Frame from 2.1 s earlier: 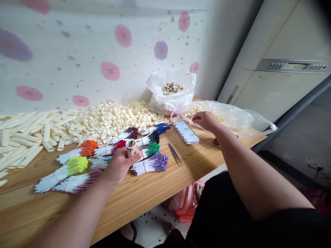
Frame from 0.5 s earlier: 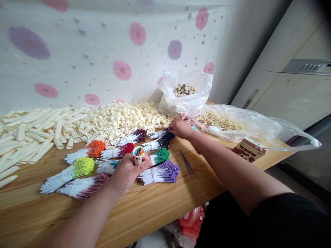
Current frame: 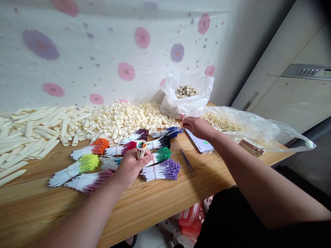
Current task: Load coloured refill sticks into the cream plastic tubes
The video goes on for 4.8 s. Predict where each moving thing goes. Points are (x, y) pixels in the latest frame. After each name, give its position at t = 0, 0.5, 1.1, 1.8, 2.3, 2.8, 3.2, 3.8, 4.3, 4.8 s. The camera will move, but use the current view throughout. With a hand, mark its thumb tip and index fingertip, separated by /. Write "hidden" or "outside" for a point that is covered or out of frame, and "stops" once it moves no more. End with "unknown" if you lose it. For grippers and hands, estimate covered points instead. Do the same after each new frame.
cream pen tube with coloured refills: (141, 149) (148, 154) (145, 158) (148, 154) (147, 158) (147, 159) (148, 160) (150, 161) (152, 161) (154, 159)
blue-tipped refill stick: (176, 130) (155, 169) (157, 171) hidden hidden (186, 182) (169, 184) (162, 181) (159, 171) hidden
left hand: (153, 154)/(150, 161) (162, 162)/(159, 170) (160, 163)/(159, 164) (150, 160)/(155, 151) (153, 164)/(156, 156) (151, 163)/(155, 156) (152, 160)/(154, 157) (153, 162)/(155, 156) (155, 165)/(155, 155) (153, 167)/(155, 151)
right hand: (183, 127)/(183, 129) (167, 157)/(160, 147) (167, 160)/(170, 161) (172, 187)/(168, 195) (172, 187)/(166, 194) (201, 195)/(190, 198) (181, 208)/(175, 204) (174, 194)/(168, 204) (167, 173)/(161, 173) (169, 163)/(167, 166)

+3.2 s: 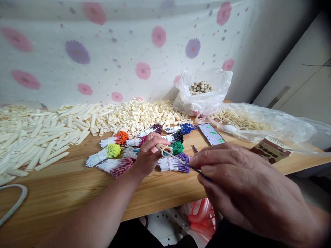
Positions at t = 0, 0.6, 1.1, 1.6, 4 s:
cream pen tube with coloured refills: (164, 149) (166, 151) (167, 151) (170, 149) (166, 160)
blue-tipped refill stick: (187, 165) (181, 162) (177, 156) hidden hidden
left hand: (168, 150)/(170, 148) (168, 152)/(170, 147) (170, 154)/(171, 146) (169, 155)/(170, 143) (181, 158)/(176, 162)
right hand: (198, 182)/(192, 181) (192, 173)/(187, 179) (183, 159)/(178, 158) (184, 153)/(182, 155) (313, 192)/(297, 189)

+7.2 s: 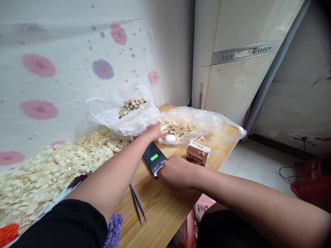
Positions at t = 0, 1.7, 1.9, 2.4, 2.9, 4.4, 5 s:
left hand: (163, 134)/(163, 129) outside outside outside outside outside outside
right hand: (165, 179)/(164, 178) (158, 177)/(160, 181) outside/(70, 239) outside outside outside outside

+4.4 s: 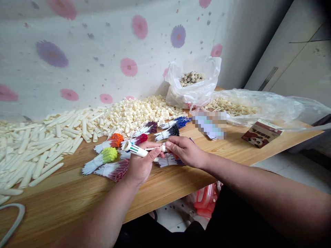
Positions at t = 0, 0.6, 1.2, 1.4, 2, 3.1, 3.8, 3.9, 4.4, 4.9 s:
cream pen tube with coloured refills: (139, 151) (142, 150) (141, 150) (141, 150) (142, 150) (152, 152) (158, 155) (158, 156) (160, 151) (158, 151)
cream end cap with thin rod: (163, 147) (163, 147) (163, 148) (163, 148) (163, 148) (173, 133) (160, 159) (158, 159) (164, 147) (161, 141)
left hand: (161, 149)/(160, 147) (161, 150)/(160, 147) (161, 150)/(161, 147) (160, 149)/(160, 148) (161, 149)/(161, 148) (158, 147)/(162, 143) (158, 152)/(166, 152) (157, 154)/(165, 153) (166, 154)/(167, 149) (173, 156)/(169, 159)
right hand: (164, 144)/(171, 154) (165, 148)/(168, 153) (166, 147)/(169, 154) (167, 150)/(168, 153) (165, 146)/(170, 154) (176, 137)/(176, 139) (169, 161)/(163, 162) (167, 160)/(161, 162) (167, 150)/(165, 149) (161, 152)/(162, 143)

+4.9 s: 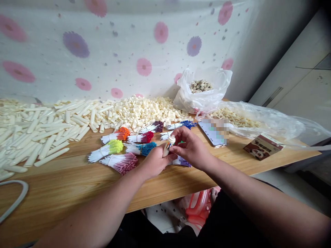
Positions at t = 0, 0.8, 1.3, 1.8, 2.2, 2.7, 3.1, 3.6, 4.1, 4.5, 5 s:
cream pen tube with coloured refills: (168, 147) (188, 109) (199, 81) hidden hidden hidden hidden hidden hidden hidden hidden
cream end cap with thin rod: (172, 138) (202, 100) hidden hidden hidden hidden hidden hidden hidden hidden hidden
empty cream pen tube: hidden hidden hidden hidden hidden hidden hidden (157, 137) (180, 139) (177, 145) (190, 163)
slotted cream pen top: hidden hidden hidden hidden hidden hidden (177, 133) (192, 142) (205, 139) (197, 140) (201, 159)
left hand: (180, 155)/(176, 157) (172, 146)/(168, 137) unknown
right hand: (171, 148)/(173, 140) (208, 95)/(206, 100) (199, 74)/(201, 74) (196, 76)/(195, 75) (140, 116)/(136, 117) (132, 112)/(132, 110) (176, 135)/(173, 133) (194, 146)/(192, 142) (205, 143)/(202, 139) (197, 143)/(194, 139) (200, 134)/(188, 127)

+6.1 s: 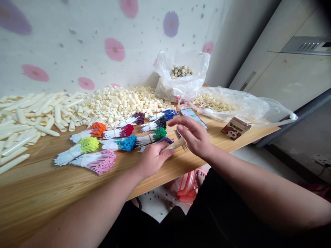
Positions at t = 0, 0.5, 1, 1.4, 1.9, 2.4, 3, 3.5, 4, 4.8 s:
empty cream pen tube: (169, 148) (172, 149) (168, 151) (170, 158) (161, 178) (150, 160) (61, 115) (69, 124) (66, 122) (139, 130)
slotted cream pen top: (179, 143) (177, 146) (174, 147) (176, 154) hidden hidden (59, 100) (67, 113) (67, 108) (142, 117)
orange-tipped refill stick: hidden hidden hidden hidden hidden hidden hidden hidden (111, 123) (151, 130)
left hand: (175, 149)/(175, 153) (178, 151)/(176, 158) (173, 152)/(173, 156) (171, 162)/(168, 163) (160, 186)/(154, 179) (150, 164)/(144, 162) (69, 117)/(67, 118) (76, 128)/(73, 126) (76, 124)/(77, 125) (151, 134)/(148, 135)
right hand: (179, 127)/(171, 126) (172, 140)/(177, 142) (171, 143)/(173, 143) (175, 156)/(179, 153) (162, 177)/(168, 171) (157, 152)/(160, 150) (98, 118)/(100, 120) (84, 132)/(88, 132) (117, 116)/(119, 119) (152, 131)/(152, 133)

